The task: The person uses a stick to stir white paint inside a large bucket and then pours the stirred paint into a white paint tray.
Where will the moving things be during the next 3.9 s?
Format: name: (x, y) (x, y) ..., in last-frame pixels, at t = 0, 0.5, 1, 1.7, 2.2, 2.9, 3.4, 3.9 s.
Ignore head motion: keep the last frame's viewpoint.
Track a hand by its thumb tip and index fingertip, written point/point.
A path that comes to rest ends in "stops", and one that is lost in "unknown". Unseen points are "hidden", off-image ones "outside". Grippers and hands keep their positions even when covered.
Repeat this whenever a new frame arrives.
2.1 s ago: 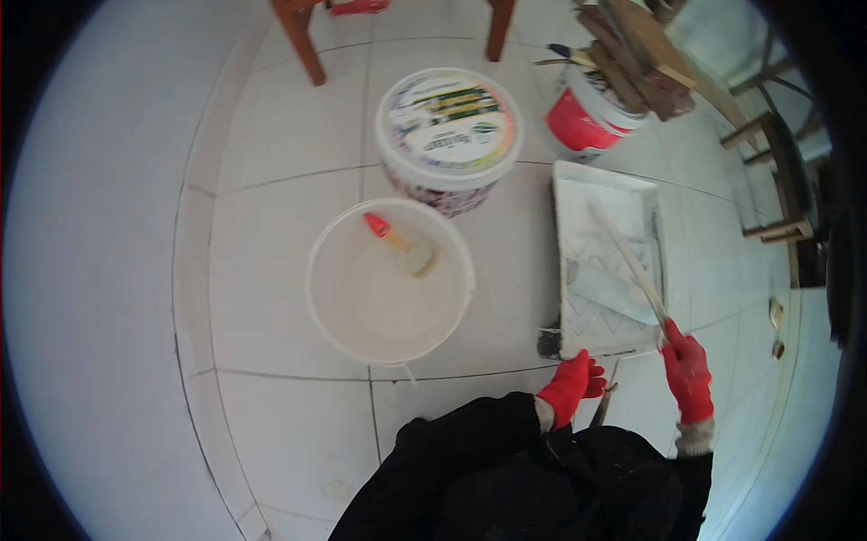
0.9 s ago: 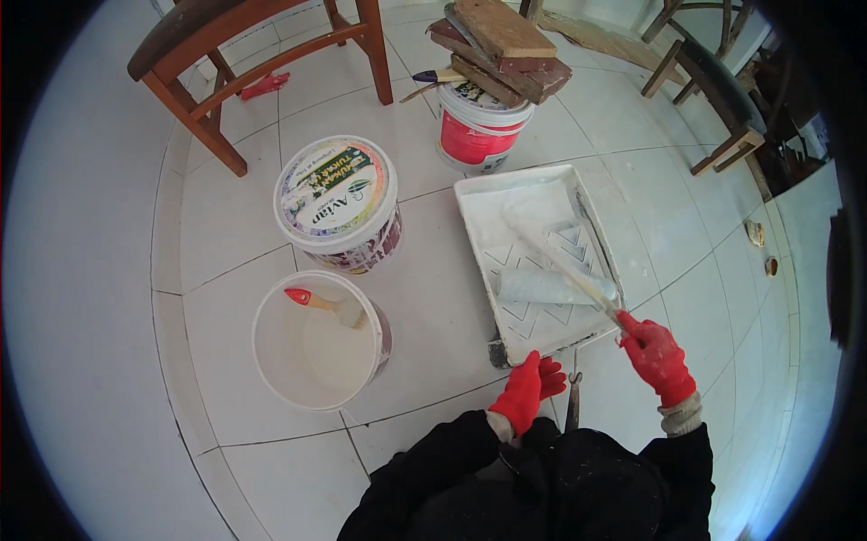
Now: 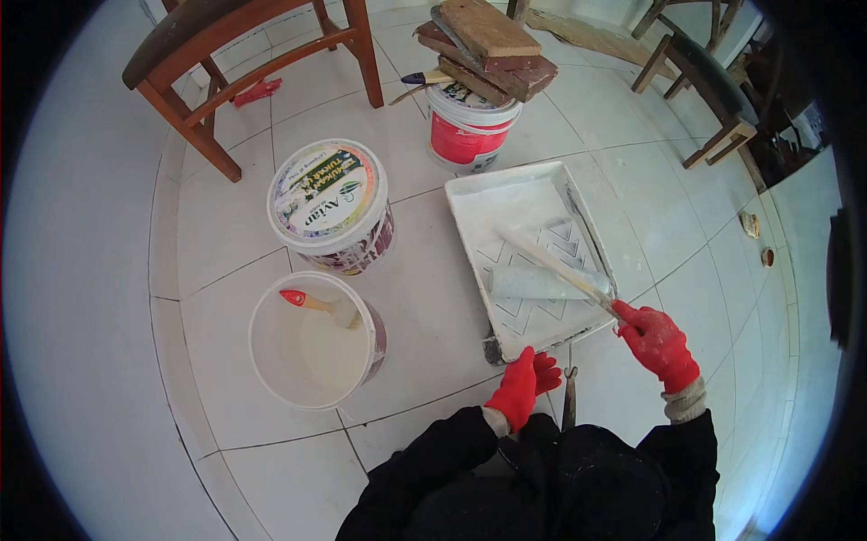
paint-covered wooden stirring stick: (562, 270) (581, 245) (549, 252) (587, 243) (588, 237) hidden hidden hidden
open white and purple paint bucket: (316, 339) (316, 339) (316, 339) (316, 339) (355, 346) (480, 341) (526, 325) (578, 261)
red-tipped paintbrush: (320, 306) (320, 306) (320, 306) (320, 306) (355, 302) (520, 302) (554, 294) (607, 241)
left hand: (529, 345)/(545, 352) (530, 345)/(547, 353) (528, 345)/(545, 352) (281, 400)/(297, 390) (291, 360)/(284, 348) (411, 344)/(403, 312) (487, 332)/(495, 294) (533, 244)/(538, 207)
right hand: (620, 324)/(614, 301) (626, 302)/(622, 279) (606, 308)/(602, 285) (642, 301)/(633, 275) (634, 294)/(631, 264) (539, 320)/(538, 257) (583, 304)/(599, 265) (641, 244)/(654, 225)

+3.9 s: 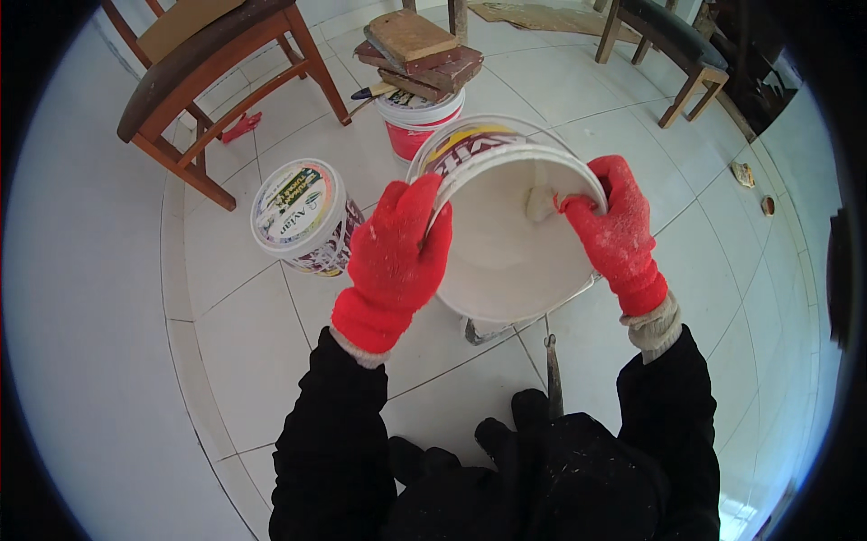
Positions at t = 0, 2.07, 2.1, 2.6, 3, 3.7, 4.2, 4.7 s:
paint-covered wooden stirring stick: hidden (566, 226) (566, 226) (566, 226) (566, 226) (566, 226) (566, 226) (550, 215)
open white and purple paint bucket: (508, 223) (545, 145) (545, 145) (547, 146) (548, 148) (363, 340) (270, 355) (267, 337)
red-tipped paintbrush: (551, 202) hidden hidden hidden hidden (412, 324) (264, 316) (255, 312)
right hand: (572, 194)/(583, 172) (568, 135)/(581, 123) (568, 136)/(581, 123) (566, 141)/(579, 126) (580, 134)/(595, 125) (385, 292)/(402, 263) (451, 267)/(444, 227) (593, 260)/(584, 231)

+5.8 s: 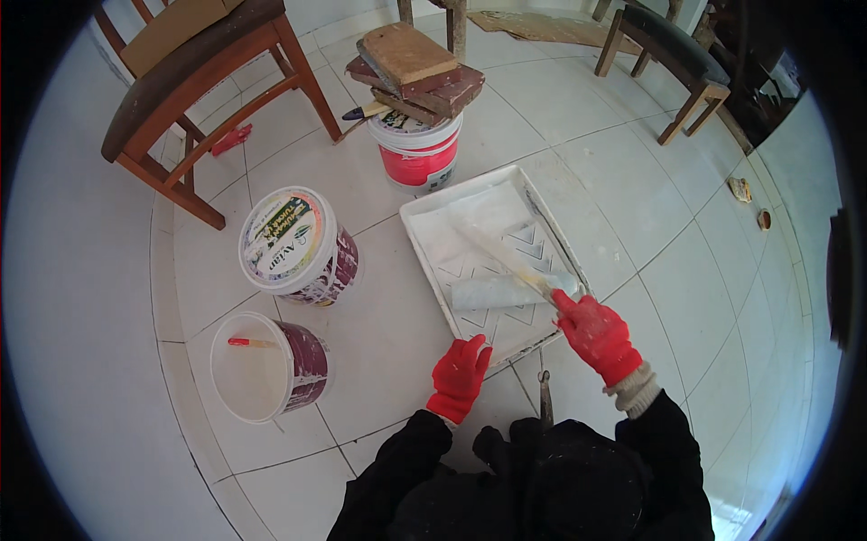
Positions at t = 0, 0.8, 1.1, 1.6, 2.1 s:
paint-covered wooden stirring stick: (516, 265) (498, 271) (522, 254) (538, 262) (529, 262)
right hand: (560, 320)/(556, 294) (548, 326)/(546, 300) (567, 314)/(565, 288) (581, 321)/(580, 296) (574, 319)/(573, 293)

